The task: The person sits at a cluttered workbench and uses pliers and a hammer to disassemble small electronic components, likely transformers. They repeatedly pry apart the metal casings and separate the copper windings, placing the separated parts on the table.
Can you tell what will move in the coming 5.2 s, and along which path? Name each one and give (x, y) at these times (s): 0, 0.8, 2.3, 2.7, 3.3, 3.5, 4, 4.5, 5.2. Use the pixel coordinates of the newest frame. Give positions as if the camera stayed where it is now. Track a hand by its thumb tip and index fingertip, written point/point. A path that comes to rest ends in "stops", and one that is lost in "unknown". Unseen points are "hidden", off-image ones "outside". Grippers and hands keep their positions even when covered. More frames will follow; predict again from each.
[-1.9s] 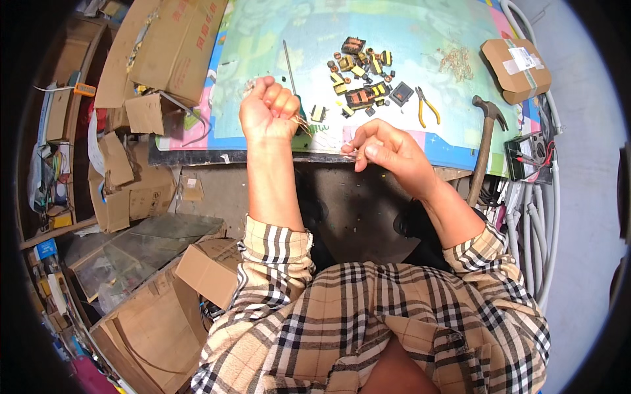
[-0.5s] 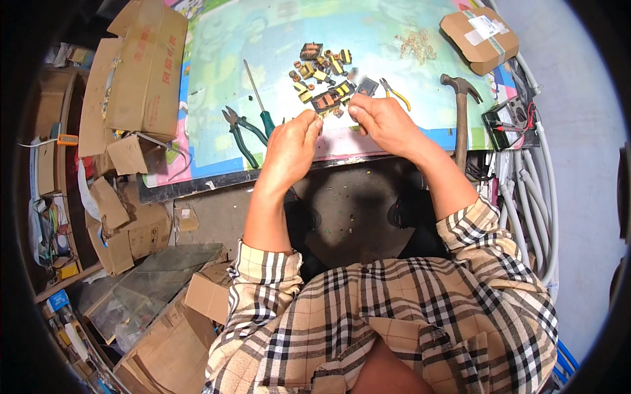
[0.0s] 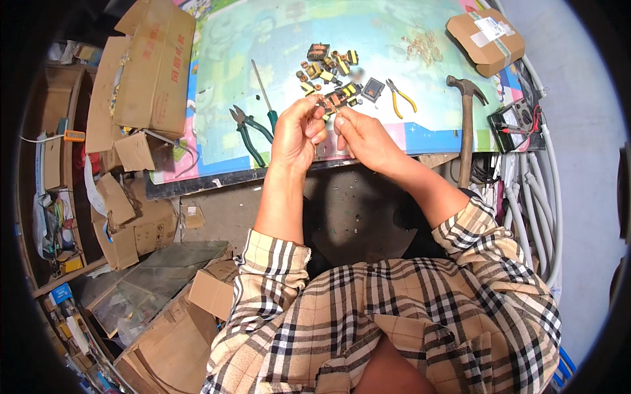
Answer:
green-handled pliers: (248, 129) (248, 129) (248, 129) (248, 129) (248, 129) (248, 129) (249, 116) (250, 118) (229, 115)
small tangle of copper wire: (326, 113) (320, 149) (435, 43) (423, 40) hidden hidden hidden hidden hidden
left hand: (311, 93)/(323, 98) (298, 106)/(307, 125) (264, 101)/(277, 99) (243, 104)/(252, 102) (203, 120)/(210, 117) (188, 134)/(192, 131) (279, 123)/(252, 125) (266, 126)/(249, 135) (259, 122)/(258, 120)
right hand: (336, 121)/(339, 130) (319, 161)/(323, 167) (444, 39)/(452, 41) (422, 54)/(422, 53) (367, 76)/(368, 70) (370, 73)/(375, 67) (412, 116)/(416, 112) (422, 122)/(429, 120) (420, 121)/(426, 122)

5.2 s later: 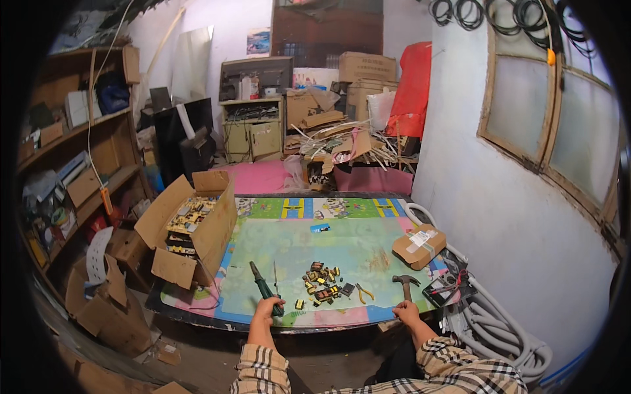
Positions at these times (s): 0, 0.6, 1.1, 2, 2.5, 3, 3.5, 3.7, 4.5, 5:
green-handled pliers: (262, 285) (344, 336) (353, 340) (355, 342) (355, 343) (359, 342) (359, 341) (362, 340) stops
claw hammer with wooden handle: (406, 291) (406, 291) (406, 291) (406, 291) (406, 291) (406, 291) (406, 291) (406, 291) (408, 296) (391, 327)
small copper-wound coil: hidden (379, 310) (379, 318) (376, 330) (375, 335) (377, 335) (376, 335) (379, 333) (376, 329) (377, 328)
left hand: (279, 298)/(278, 297) (340, 355)/(344, 350) (346, 363)/(347, 353) (333, 361)/(334, 342) (334, 361)/(331, 346) (343, 361)/(338, 341) (341, 360)/(338, 342) (345, 360)/(341, 344) stops
right hand: (392, 310)/(397, 310) (381, 312)/(380, 310) (382, 318)/(381, 317) (379, 332)/(379, 330) (376, 335)/(375, 334) (379, 335)/(378, 334) (379, 335)/(378, 332) (381, 333)/(379, 331) (405, 319)/(407, 321) (397, 356)/(403, 358)

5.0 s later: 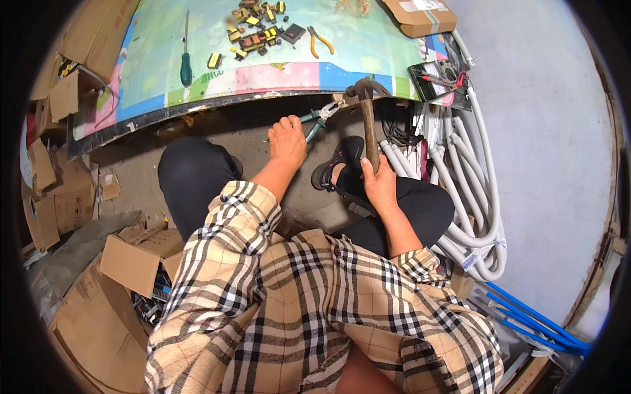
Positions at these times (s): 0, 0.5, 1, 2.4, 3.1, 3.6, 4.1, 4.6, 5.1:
green-handled pliers: (319, 117) (318, 117) (316, 118) (288, 99) (293, 99) (286, 82) (283, 77) (175, 48) (190, 60)
claw hammer with wooden handle: (369, 120) (374, 112) (372, 103) (410, 57) stops
small copper-wound coil: (340, 102) (337, 103) hidden hidden hidden hidden (326, 66) (325, 61) (316, 34)
left hand: (296, 140)/(292, 120) (295, 141)/(289, 121) (293, 144)/(287, 122) (281, 133)/(264, 116) (284, 132)/(268, 118) (269, 116)/(256, 93) (274, 107)/(268, 90) (189, 68)/(188, 60) (200, 64)/(186, 69)
right hand: (364, 159)/(371, 162) (367, 156)/(375, 157) (362, 151)/(371, 152) (431, 94)/(427, 92) (432, 96)/(430, 95) (332, 77)/(336, 73) (320, 74)/(325, 61) (322, 69)/(329, 59) (317, 39)/(315, 33)

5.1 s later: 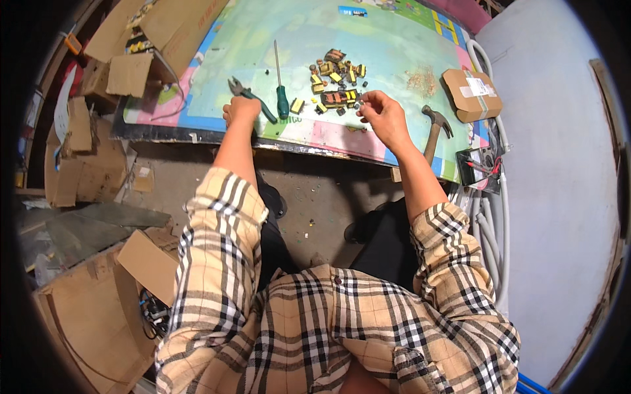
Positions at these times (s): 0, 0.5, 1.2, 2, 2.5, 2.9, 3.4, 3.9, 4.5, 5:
small copper-wound coil: (362, 103) (343, 105) (345, 102) (346, 108) stops
left hand: (254, 102)/(240, 101) (343, 106)/(341, 109) (344, 105)/(342, 107) (336, 105)/(335, 106) (334, 108)/(331, 109) (337, 109)/(333, 116) (339, 108)/(337, 116) (338, 101)/(339, 112) (336, 101)/(337, 111) (345, 107)/(344, 116)
right hand: (362, 108)/(361, 102) (347, 111)/(349, 100) (353, 106)/(348, 103) (358, 109)/(355, 110) (353, 109)/(348, 107) (352, 111)/(352, 106) (357, 107)/(360, 104) (351, 111)/(351, 107) (356, 105)/(357, 103) (358, 109)/(357, 105)

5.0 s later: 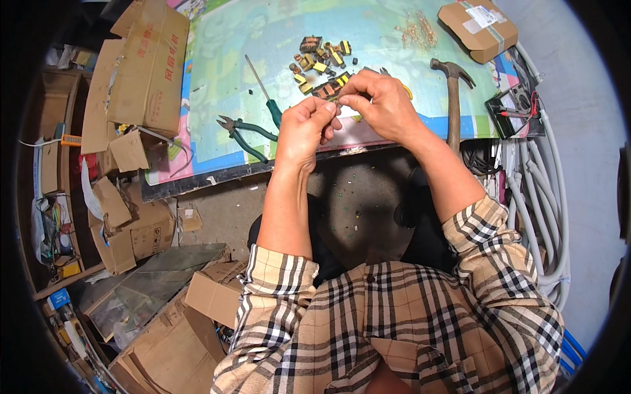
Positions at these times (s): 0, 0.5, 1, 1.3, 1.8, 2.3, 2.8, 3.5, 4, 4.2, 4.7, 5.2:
left hand: (333, 103)/(336, 111) (331, 101)/(333, 109) (332, 102)/(334, 110) (332, 102)/(333, 110) (334, 102)/(336, 111) (327, 103)/(329, 112) (330, 105)/(331, 115) (323, 105)/(326, 112) (330, 105)/(332, 113) (329, 100)/(333, 109) (323, 99)/(320, 105) (326, 97)/(327, 96)

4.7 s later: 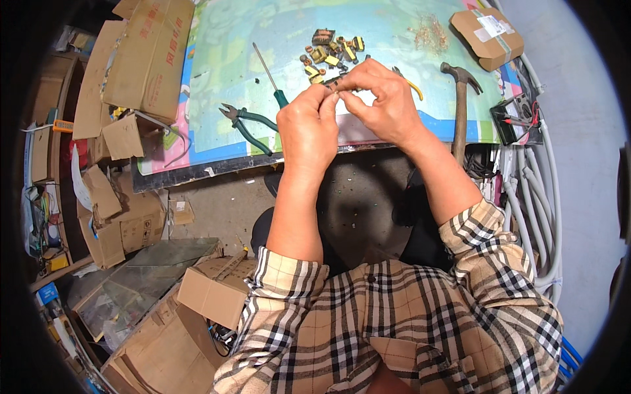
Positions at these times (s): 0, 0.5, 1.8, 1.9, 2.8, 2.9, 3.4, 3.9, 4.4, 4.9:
small copper-wound coil: (336, 91) (344, 87) (363, 78) (366, 76) (369, 72) (371, 70) (376, 71) (386, 68) (392, 66) (398, 65)
left hand: (332, 94)/(328, 99) (336, 92)/(337, 91) (339, 97)/(341, 101) (337, 97)/(342, 102) (341, 95)/(336, 92) (335, 94)/(336, 90) (341, 99)/(339, 95) (332, 105)/(336, 96) (345, 114)/(347, 103) (322, 91)/(330, 96)
right hand: (347, 94)/(347, 87) (351, 87)/(352, 82) (368, 74)/(359, 73) (373, 70)/(364, 69) (371, 72)/(365, 70) (374, 70)/(368, 69) (378, 68)/(372, 67) (388, 63)/(381, 62) (394, 62)/(386, 59) (399, 58)/(392, 58)

